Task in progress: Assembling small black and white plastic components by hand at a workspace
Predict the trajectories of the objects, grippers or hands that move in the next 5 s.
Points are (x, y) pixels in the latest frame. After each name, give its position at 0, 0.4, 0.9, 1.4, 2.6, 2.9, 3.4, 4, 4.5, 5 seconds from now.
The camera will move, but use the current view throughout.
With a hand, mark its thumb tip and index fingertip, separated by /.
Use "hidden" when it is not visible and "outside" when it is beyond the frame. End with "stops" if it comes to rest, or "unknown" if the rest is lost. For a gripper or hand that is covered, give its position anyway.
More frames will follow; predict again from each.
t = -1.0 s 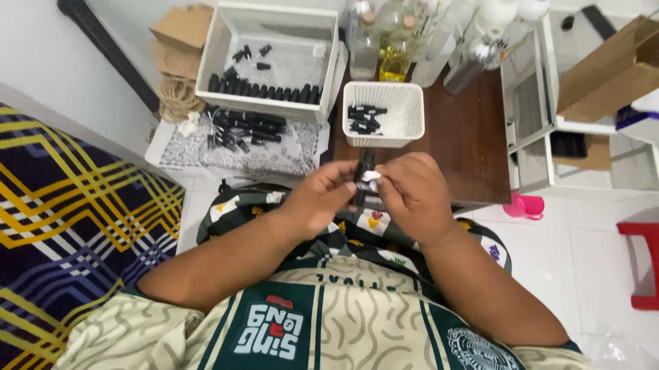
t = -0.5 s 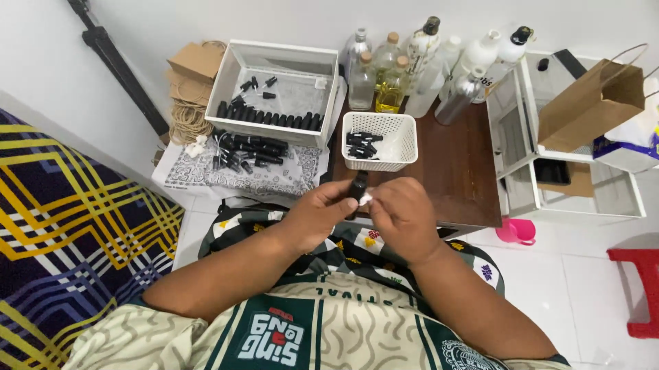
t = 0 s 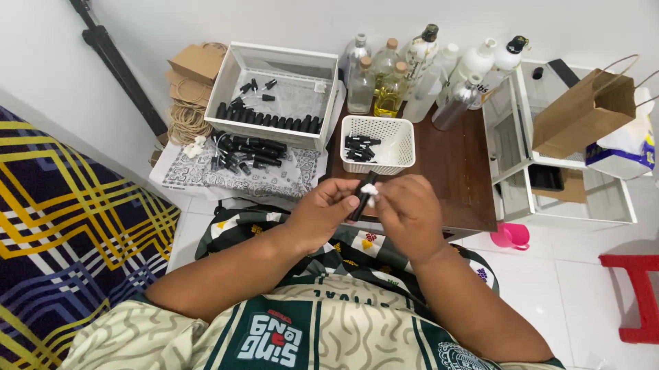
small black bottle: (361, 197) (357, 205) (358, 194) (354, 194) (330, 179) (294, 144) (284, 113) (293, 120) hidden hidden
small white tissue wad: (370, 190) (367, 192) (347, 211) (352, 205) (382, 175) (423, 191) (424, 179) stops
left hand: (356, 198)/(358, 183) (351, 202)/(357, 188) (339, 194)/(351, 183) (342, 197)/(355, 189) (323, 176)/(329, 171) (292, 147)/(291, 143) (288, 113)/(283, 112) (301, 124)/(289, 118) (298, 125)/(286, 120) (237, 131)/(238, 125)
right hand: (376, 195)/(375, 188) (375, 201)/(373, 199) (352, 216)/(350, 214) (360, 207)/(362, 209) (389, 174)/(390, 171) (425, 192)/(427, 193) (426, 181)/(425, 183) stops

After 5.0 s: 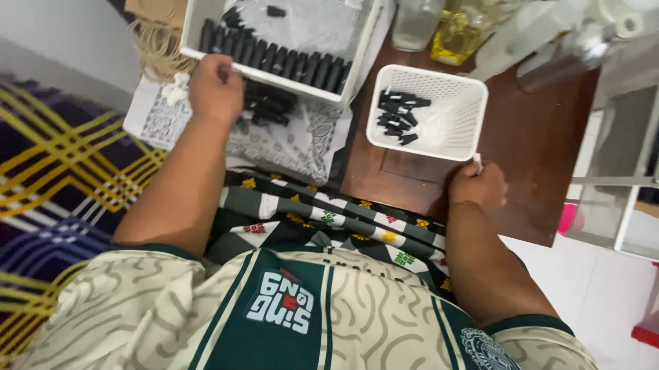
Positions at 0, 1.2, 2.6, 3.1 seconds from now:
small white tissue wad: (478, 162) (481, 163) (469, 172) (469, 176)
black spray pump with clear tube: hidden hidden (266, 132) (287, 135)
left hand: (230, 71)/(231, 62) (243, 117)/(238, 105) (269, 140)/(269, 132) (289, 142)/(283, 140)

